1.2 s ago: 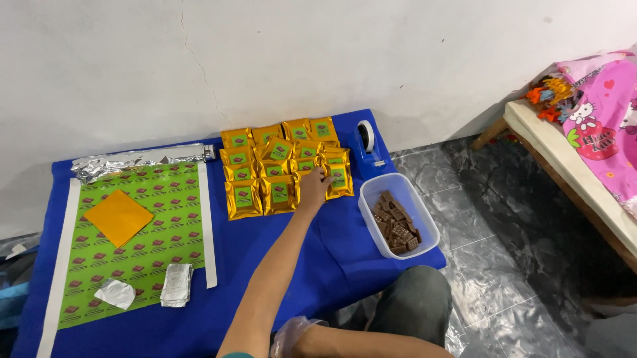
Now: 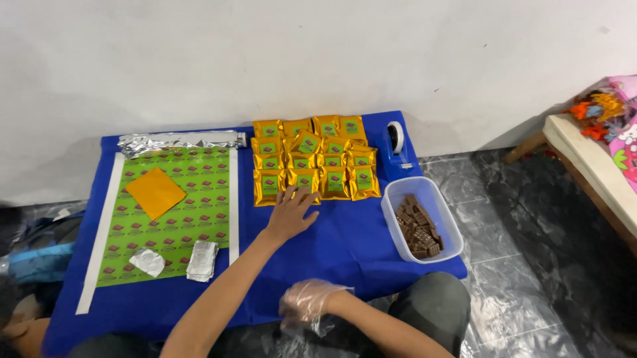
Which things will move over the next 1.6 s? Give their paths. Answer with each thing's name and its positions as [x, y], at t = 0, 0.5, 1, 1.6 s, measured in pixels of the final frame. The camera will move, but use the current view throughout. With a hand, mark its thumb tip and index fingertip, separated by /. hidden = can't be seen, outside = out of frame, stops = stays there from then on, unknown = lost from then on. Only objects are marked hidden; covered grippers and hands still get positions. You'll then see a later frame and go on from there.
left hand: [317, 212]/[317, 193] [255, 244]/[243, 227] [257, 242]/[246, 226] [253, 242]/[249, 236]
right hand: [279, 317]/[284, 313] [280, 242]/[291, 217] [280, 240]/[292, 215] [299, 221]/[299, 217]

